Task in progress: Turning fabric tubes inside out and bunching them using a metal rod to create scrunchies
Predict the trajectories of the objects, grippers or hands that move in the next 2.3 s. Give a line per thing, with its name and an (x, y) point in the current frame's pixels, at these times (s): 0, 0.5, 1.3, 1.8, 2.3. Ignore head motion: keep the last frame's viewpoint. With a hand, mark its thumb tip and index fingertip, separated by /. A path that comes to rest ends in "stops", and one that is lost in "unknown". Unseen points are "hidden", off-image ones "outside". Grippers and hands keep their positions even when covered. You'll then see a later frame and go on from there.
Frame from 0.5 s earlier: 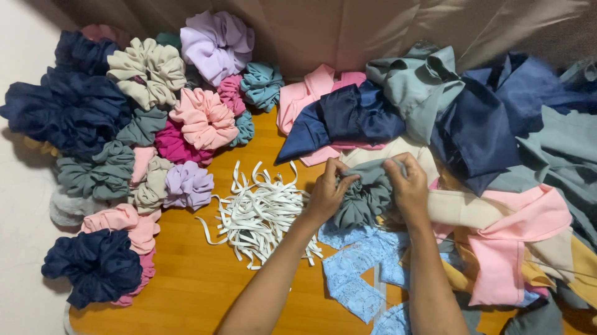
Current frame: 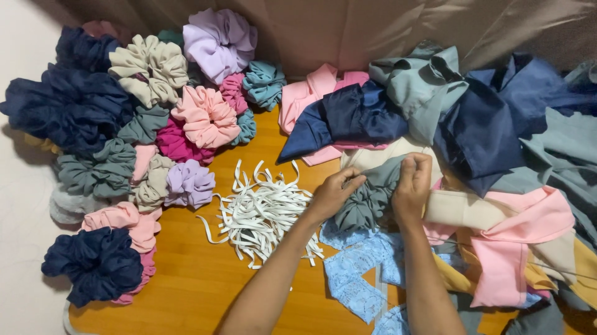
left hand: (363, 177)/(364, 179) (361, 175)/(356, 168) (365, 182)/(359, 176) (369, 186)/(362, 161) (366, 181)/(353, 176)
right hand: (411, 158)/(407, 159) (384, 162)/(388, 160) (400, 162)/(406, 156) (387, 161)/(387, 159) (361, 175)/(364, 167)

